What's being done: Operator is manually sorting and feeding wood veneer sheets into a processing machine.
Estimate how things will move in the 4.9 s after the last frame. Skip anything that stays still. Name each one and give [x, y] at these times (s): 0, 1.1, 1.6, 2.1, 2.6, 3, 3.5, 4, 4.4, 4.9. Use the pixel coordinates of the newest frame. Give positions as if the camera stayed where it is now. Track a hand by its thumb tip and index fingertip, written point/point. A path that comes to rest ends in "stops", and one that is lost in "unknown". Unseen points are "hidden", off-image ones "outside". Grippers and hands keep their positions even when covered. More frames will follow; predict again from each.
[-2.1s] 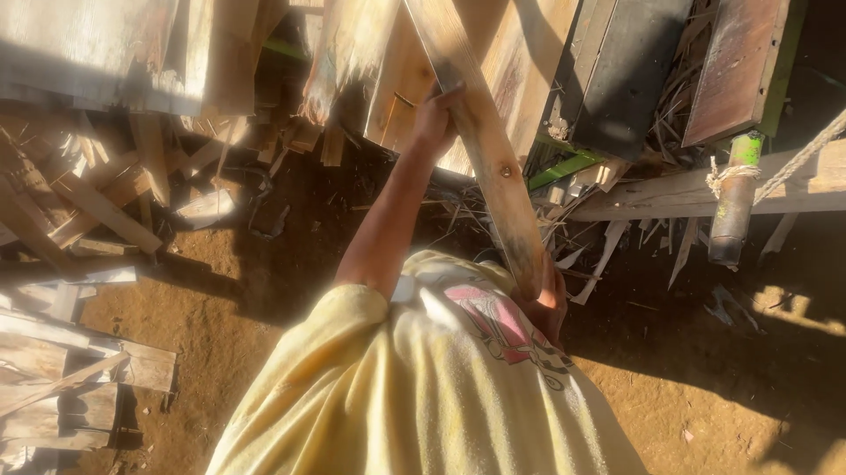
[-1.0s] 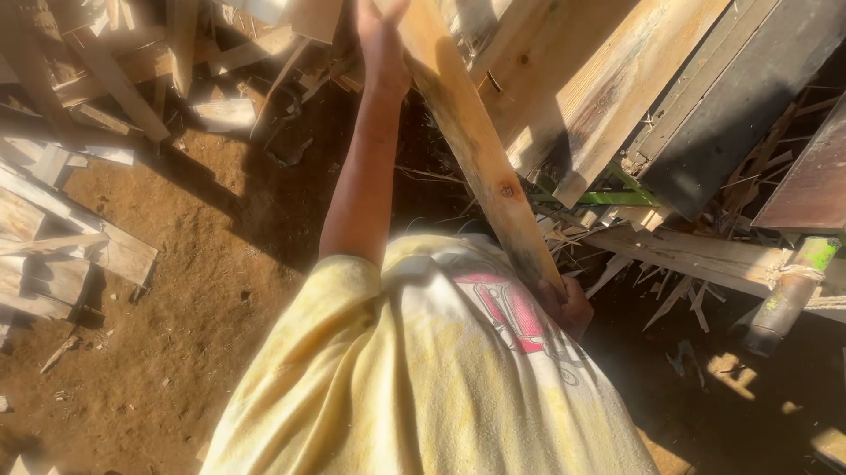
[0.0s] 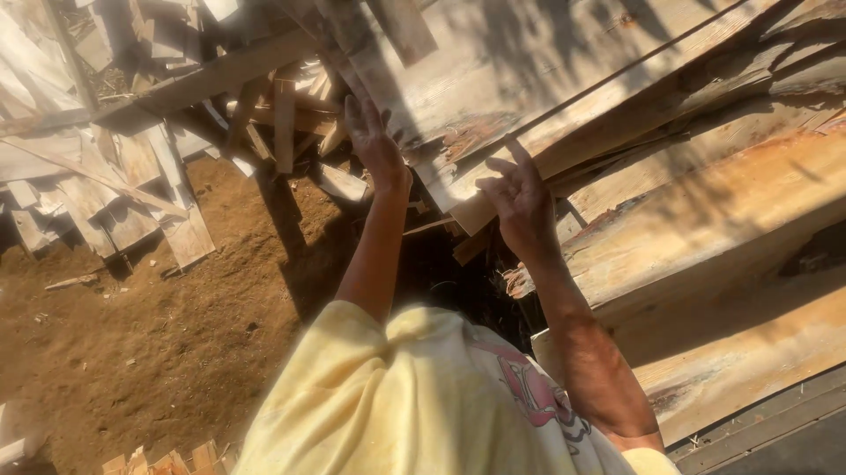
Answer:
wide veneer sheet with a hole: [727, 264] [760, 311] [794, 315] [771, 301] [765, 297] [749, 303] [727, 320] [730, 341] [762, 371] [777, 398]
left hand: [367, 105]/[351, 97] [601, 300]/[631, 267] [670, 305]/[684, 280] [765, 381]/[771, 379] [757, 380]/[753, 379] [610, 312]/[623, 292] [569, 317]/[562, 322] [557, 323]/[557, 322] [595, 380]/[602, 369] [574, 357]/[588, 365]
right hand: [486, 193]/[505, 155] [645, 430]/[678, 463] [660, 406]/[684, 411] [635, 389]/[639, 400] [626, 391]/[642, 395] [637, 409]/[641, 406] [638, 445]/[639, 430] [611, 444]/[625, 439] [614, 456]/[630, 450] outside

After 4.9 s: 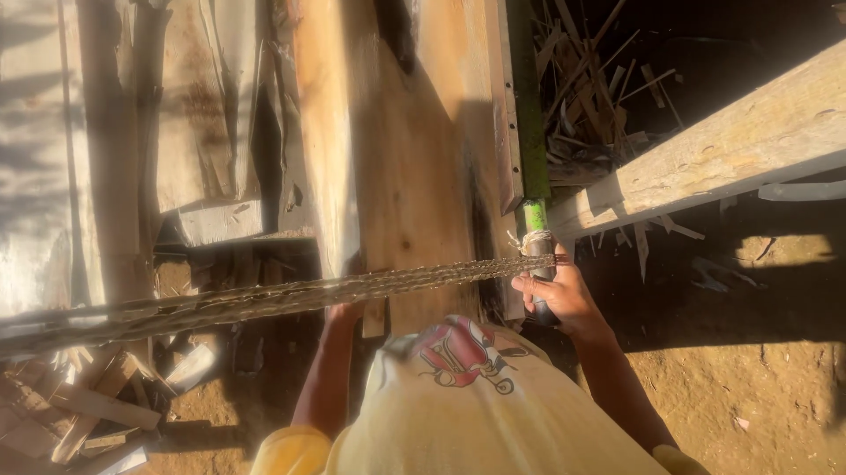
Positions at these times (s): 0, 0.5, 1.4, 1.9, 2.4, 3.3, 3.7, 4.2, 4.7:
wide veneer sheet with a hole: [403, 139] [415, 136] [418, 99] [409, 99] [409, 115] [397, 131] [391, 141] [413, 119] [409, 105]
green cutter blade lever with roped handle: [520, 99] [539, 103] [567, 117] [549, 124] [553, 112] [525, 120] stops
plain narrow veneer strip: hidden hidden hidden hidden hidden hidden hidden [583, 38] [620, 27]
left hand: [369, 283]/[385, 268] [392, 263]/[389, 245] [383, 243]/[380, 225] [384, 240]/[379, 225] [403, 248]/[402, 232] [379, 238]/[376, 231] [362, 228]/[373, 238] [325, 239]/[305, 244] [368, 229]/[363, 241]
right hand: [518, 282]/[528, 251] [519, 288]/[528, 245] [508, 293]/[530, 238] [504, 296]/[532, 251] [526, 286]/[544, 237] [525, 273]/[531, 257] [495, 259]/[494, 256] [555, 218]/[561, 222] [602, 201]/[595, 192]

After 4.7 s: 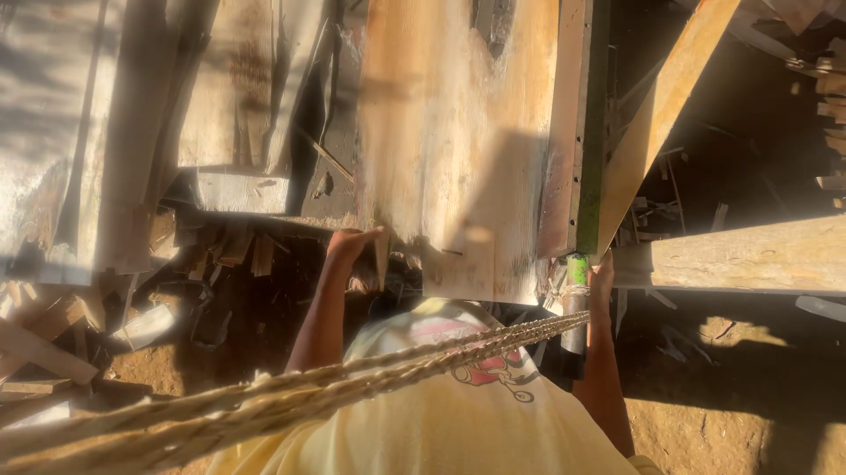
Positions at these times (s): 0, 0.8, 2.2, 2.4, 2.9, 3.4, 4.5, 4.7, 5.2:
wide veneer sheet with a hole: [456, 119] [422, 139] [415, 152] stops
green cutter blade lever with roped handle: [579, 125] [579, 125] [579, 125] [586, 205] [601, 215] [553, 204] [576, 186] [577, 191] [571, 197]
plain narrow veneer strip: [664, 99] [661, 93] [291, 103] [312, 126] [350, 142] [323, 137] [376, 154] [373, 158] [332, 155]
left hand: [379, 229]/[369, 239] [297, 186]/[295, 181] [330, 120]/[325, 108] [380, 148]/[375, 140] [454, 167]/[449, 163] [461, 158]/[455, 156] [360, 182]/[366, 190] [380, 156]/[387, 164] [366, 158]/[353, 153]
right hand: [602, 255]/[597, 244] [587, 285]/[584, 275] [623, 259]/[630, 238] [583, 329]/[588, 283] [587, 328]/[599, 293] [526, 318]/[539, 305] [550, 320]/[561, 303] [548, 322]/[561, 305] [551, 315]/[565, 295]

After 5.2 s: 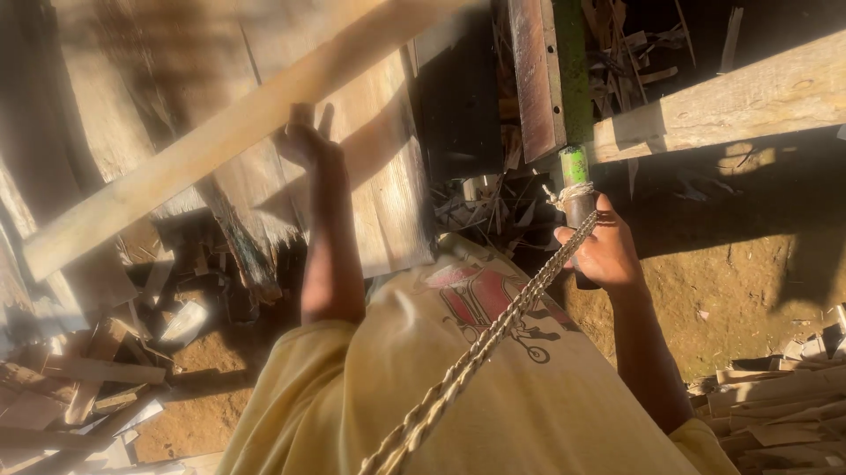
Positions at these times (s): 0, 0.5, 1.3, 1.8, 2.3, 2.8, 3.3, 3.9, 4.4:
green cutter blade lever with roped handle: [553, 77] [573, 88] [547, 80] [555, 58] [556, 52] [562, 49] [559, 44] [565, 41] [566, 38]
plain narrow veneer strip: [258, 119] [260, 67] [263, 46] [429, 62] [445, 57] [444, 46] [414, 42] [415, 40] [344, 26]
left hand: [299, 109]/[283, 107] [227, 88]/[231, 84] [211, 34]/[183, 16] [425, 150]/[422, 132] [447, 190]/[430, 152] [441, 171]/[421, 130] [400, 166]/[421, 152] [401, 165]/[418, 150] [338, 154]/[325, 125]
right hand: [558, 232]/[569, 204] [577, 241]/[588, 201] [546, 237]/[555, 219] [552, 231]/[562, 220] [550, 228]/[563, 218] [561, 231]/[565, 215] [556, 228]/[567, 218] [560, 226]/[570, 215] [563, 224]/[572, 214]

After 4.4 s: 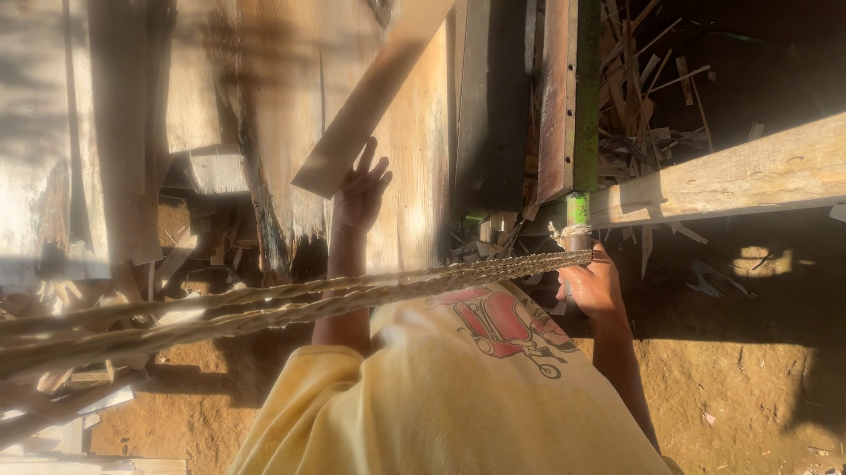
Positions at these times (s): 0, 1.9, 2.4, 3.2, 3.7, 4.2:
green cutter blade lever with roped handle: [572, 99] [563, 156] [575, 141] [573, 129] [562, 137] [561, 155]
plain narrow veneer strip: [390, 66] hidden [459, 136] [513, 116] [516, 117] [517, 137]
right hand: [557, 259]/[567, 252] [547, 263]/[560, 247] [554, 263]/[566, 245] [556, 266]/[570, 248] [548, 268]/[558, 253] [547, 273]/[556, 258]

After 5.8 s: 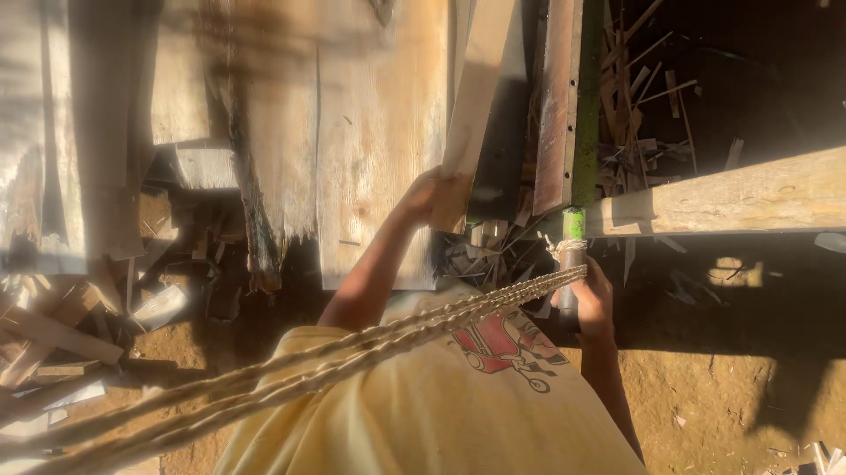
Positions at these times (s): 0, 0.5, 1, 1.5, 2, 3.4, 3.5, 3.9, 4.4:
wide veneer sheet with a hole: [346, 112] [346, 112] [346, 112] [346, 112] [305, 114] [331, 94] [326, 90] [341, 98] [382, 96]
green cutter blade lever with roped handle: [570, 106] [581, 84] stops
plain narrow veneer strip: [480, 79] [464, 65] [350, 112] [158, 243] outside hidden hidden hidden hidden
left hand: [457, 175]/[466, 174] [453, 155]/[458, 162] [370, 130]/[368, 118] [134, 303]/[122, 288] [247, 283]/[235, 276] [408, 133]/[409, 129] [407, 140]/[410, 127] [344, 223]/[329, 213] [378, 262]/[382, 263]
right hand: [558, 271]/[561, 265] [502, 242]/[505, 232] [493, 244]/[494, 233] [372, 255]/[358, 230] [352, 330]/[329, 315] [408, 242]/[410, 232] [412, 245]/[411, 238] [434, 215]/[426, 215] [465, 232]/[467, 227]

